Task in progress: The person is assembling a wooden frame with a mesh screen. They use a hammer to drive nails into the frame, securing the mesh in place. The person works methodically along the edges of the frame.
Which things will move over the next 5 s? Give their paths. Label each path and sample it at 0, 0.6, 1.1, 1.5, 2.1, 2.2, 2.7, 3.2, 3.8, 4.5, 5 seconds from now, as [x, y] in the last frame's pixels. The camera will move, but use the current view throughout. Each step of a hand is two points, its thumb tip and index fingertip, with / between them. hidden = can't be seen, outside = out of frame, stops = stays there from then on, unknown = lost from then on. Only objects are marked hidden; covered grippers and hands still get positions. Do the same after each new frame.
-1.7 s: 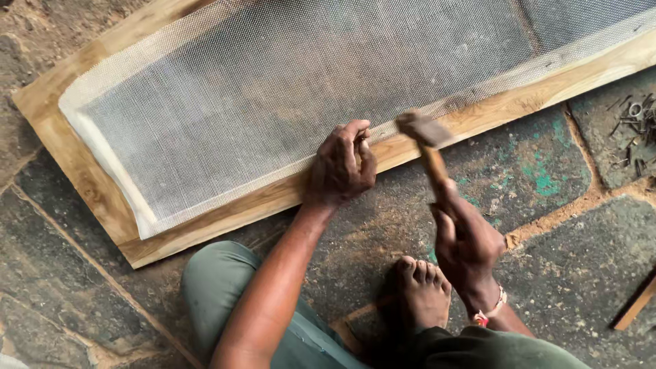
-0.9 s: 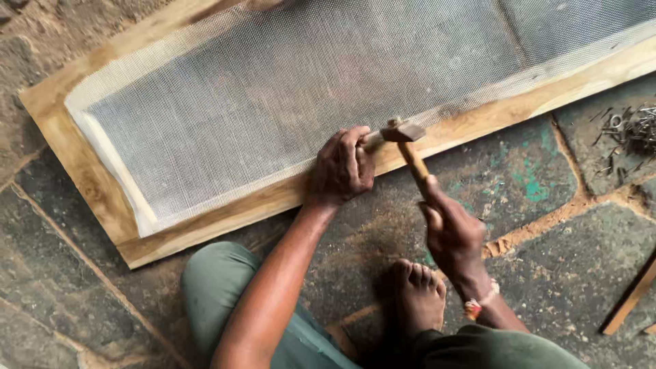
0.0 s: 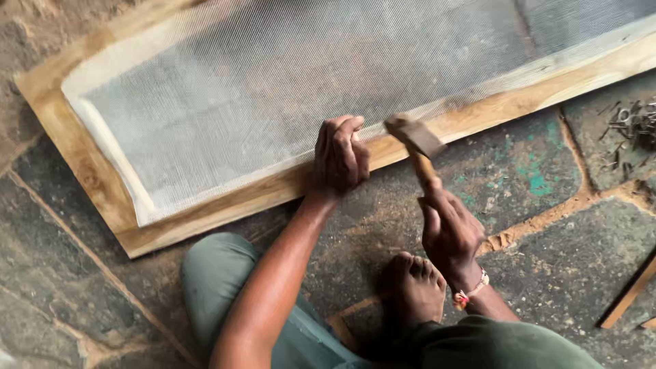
wooden-handled hammer: [424, 166] [426, 172] [441, 205] [444, 218] stops
left hand: [355, 134]/[356, 118] [354, 135]/[357, 115] [352, 139]/[352, 120] [340, 131]/[343, 117] [337, 129]/[337, 116] stops
right hand: [425, 197]/[431, 179] [433, 192]/[438, 177] [443, 247]/[453, 221] [619, 181]/[620, 176] [632, 167]/[639, 162] [632, 166]/[640, 161] [614, 175]/[617, 172] [632, 160]/[654, 124] [603, 175]/[609, 166] [609, 145]/[622, 141] [605, 146]/[621, 140]

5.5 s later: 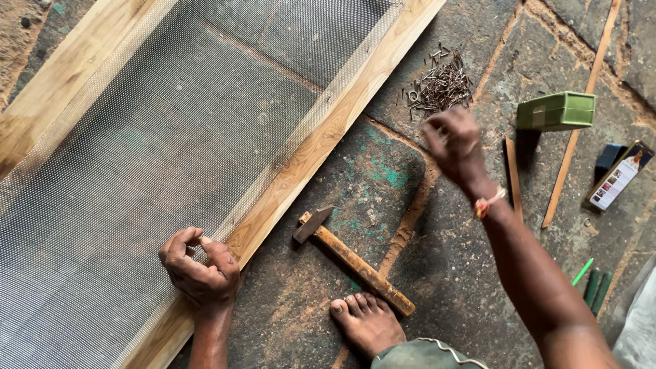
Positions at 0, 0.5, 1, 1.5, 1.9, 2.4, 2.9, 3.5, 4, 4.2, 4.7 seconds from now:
small bunch of nails: [428, 127] [392, 170] stops
small metal nail: hidden [401, 161] [378, 186] [284, 297] [225, 304] [193, 273] [197, 264] [197, 263] [195, 266] [198, 269] [194, 274]
left hand: [205, 241]/[193, 231] [205, 243]/[193, 231] [218, 244]/[206, 236] [279, 303]/[273, 294] [226, 309]/[222, 306] [194, 279]/[187, 274] [199, 275]/[191, 262] [203, 272]/[196, 258] [195, 274]/[193, 265] [196, 275]/[192, 268] [196, 276]/[185, 270]
right hand: [424, 124]/[428, 126] [407, 164]/[404, 161] [389, 188]/[381, 181] [297, 285]/[290, 288] [261, 297]/[253, 282] [232, 290]/[210, 257] [234, 289]/[212, 256] [234, 290]/[211, 258] [246, 281]/[210, 258] [247, 281]/[213, 258] [254, 289]/[239, 249]

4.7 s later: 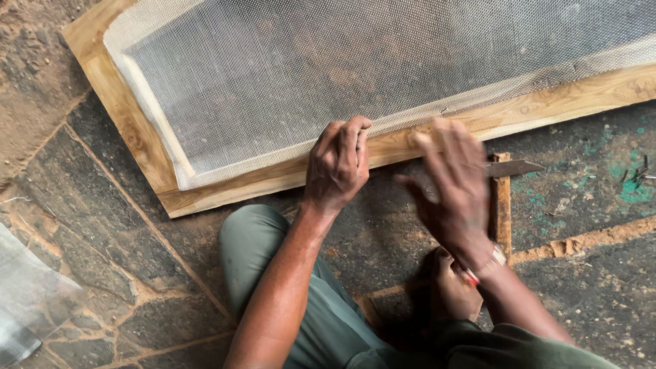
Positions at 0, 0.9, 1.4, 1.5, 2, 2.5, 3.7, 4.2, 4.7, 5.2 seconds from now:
wooden-handled hammer: [502, 201] [458, 177] [422, 166] [417, 158] [423, 164] [429, 160] [429, 158] [422, 170] [422, 169] [495, 193]
wooden frame with mesh screen: [359, 70] [359, 70] [359, 70] [359, 70] [359, 70] [359, 70] [359, 70] [359, 70] [359, 70] [342, 60]
left hand: [361, 131]/[364, 118] [364, 133]/[362, 123] [366, 133]/[358, 120] [364, 135]/[356, 121] [350, 137]/[340, 122] [351, 138]/[345, 122] [348, 139]/[344, 122] [347, 139]/[341, 123] [345, 139]/[340, 124] [126, 155]/[135, 174]
right hand: [398, 179]/[420, 135] [460, 222]/[480, 193] [439, 205]/[443, 185] [435, 207]/[440, 183] [439, 202]/[445, 186] [438, 198]/[450, 180] [435, 195]/[442, 177] [440, 193]/[443, 185] [448, 209]/[451, 184] [485, 241]/[502, 211]

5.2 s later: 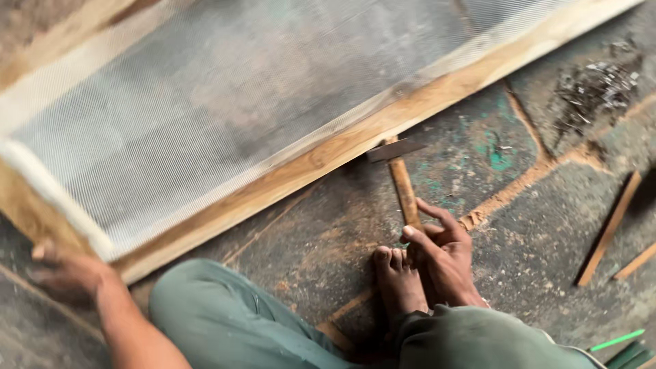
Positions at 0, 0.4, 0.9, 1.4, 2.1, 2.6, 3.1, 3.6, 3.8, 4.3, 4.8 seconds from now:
wooden-handled hammer: [403, 187] [421, 178] [425, 174] [425, 174] [425, 174] [425, 174] [425, 174] [425, 174] [425, 174] [425, 174] [430, 174]
wooden frame with mesh screen: [256, 103] [234, 85] [257, 91] stops
small metal nail: hidden hidden hidden [487, 165] [381, 208] [301, 145] [307, 121] stops
left hand: [32, 245]/[49, 265] [39, 214]/[78, 254] [95, 172]/[100, 184] [313, 177]/[303, 170] [352, 215]/[368, 205] [298, 154]/[296, 145] [305, 127]/[303, 121] [305, 130]/[306, 123] [306, 131]/[306, 122] [305, 134]/[306, 124] [310, 131]/[309, 123]
right hand: [410, 230]/[417, 200] [414, 204]/[425, 177] [488, 156]/[492, 159] [482, 158]/[490, 162] [383, 215]/[382, 209] [314, 170]/[322, 111] [322, 168]/[318, 116] [317, 174]/[317, 117] [315, 174]/[316, 118] [317, 171]/[320, 117] [420, 203]/[441, 188]

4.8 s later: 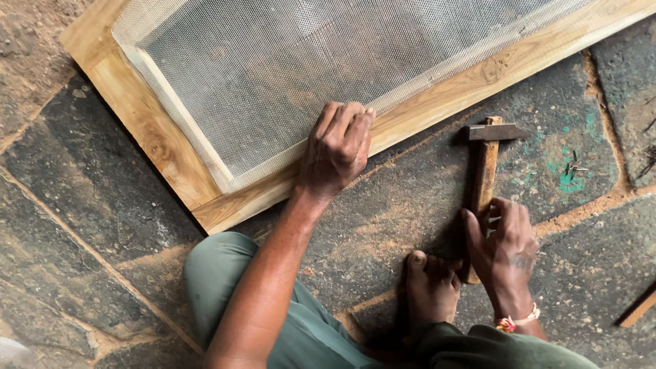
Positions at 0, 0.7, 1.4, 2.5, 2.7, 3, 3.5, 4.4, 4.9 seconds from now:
wooden-handled hammer: [485, 184] [431, 158] [431, 150] [430, 147] [404, 149] [405, 150] [400, 153] [412, 152] [457, 206]
small metal nail: [372, 113] [366, 110] [359, 114] hidden hidden hidden hidden hidden hidden
left hand: [369, 120]/[371, 112] [367, 115]/[359, 93] [361, 121]/[346, 95] [348, 126]/[346, 99] [349, 128]/[346, 101] [340, 122]/[336, 98] [333, 122]/[325, 98] [333, 124]/[326, 99] [306, 123]/[291, 106]
right hand: [466, 212]/[494, 201] [435, 201]/[456, 178] [436, 189]/[449, 174] [430, 185]/[443, 172] [421, 194]/[429, 175] [416, 197]/[432, 171] [417, 198]/[425, 180] [428, 196]/[435, 177] [497, 217]/[504, 207]

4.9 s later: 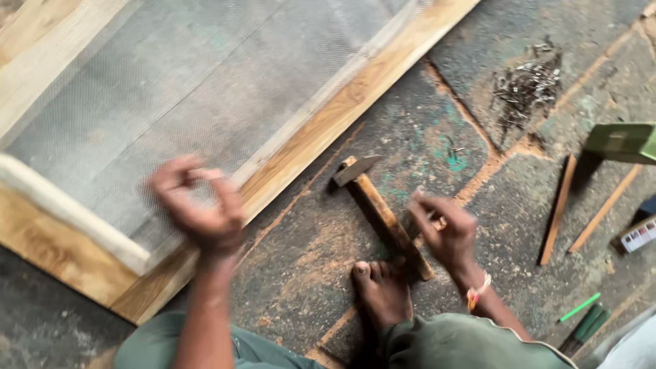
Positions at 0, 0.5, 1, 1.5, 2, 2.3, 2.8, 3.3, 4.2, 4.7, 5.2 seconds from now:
wooden frame with mesh screen: [195, 113] [192, 113] [231, 112] [255, 108] stops
small metal nail: hidden hidden [412, 164] [314, 206] [270, 189] [153, 173] [247, 172] [283, 170] [291, 154] [292, 151] [298, 148]
left hand: [212, 178]/[190, 167] outside [38, 201]/[35, 228] [292, 215]/[294, 204] [262, 204]/[269, 195] [151, 177]/[149, 170] [242, 177]/[239, 167] [279, 176]/[275, 170] [287, 159]/[286, 153] [288, 157]/[290, 149] [291, 157]/[294, 148]
right hand: [417, 207]/[419, 197] [451, 159]/[458, 161] [417, 164]/[415, 157] [321, 212]/[326, 196] [298, 209]/[299, 176] [280, 212]/[277, 153] [279, 214]/[277, 165] [290, 204]/[288, 157] [294, 196]/[296, 149] [296, 197]/[316, 142] [297, 196]/[317, 145]

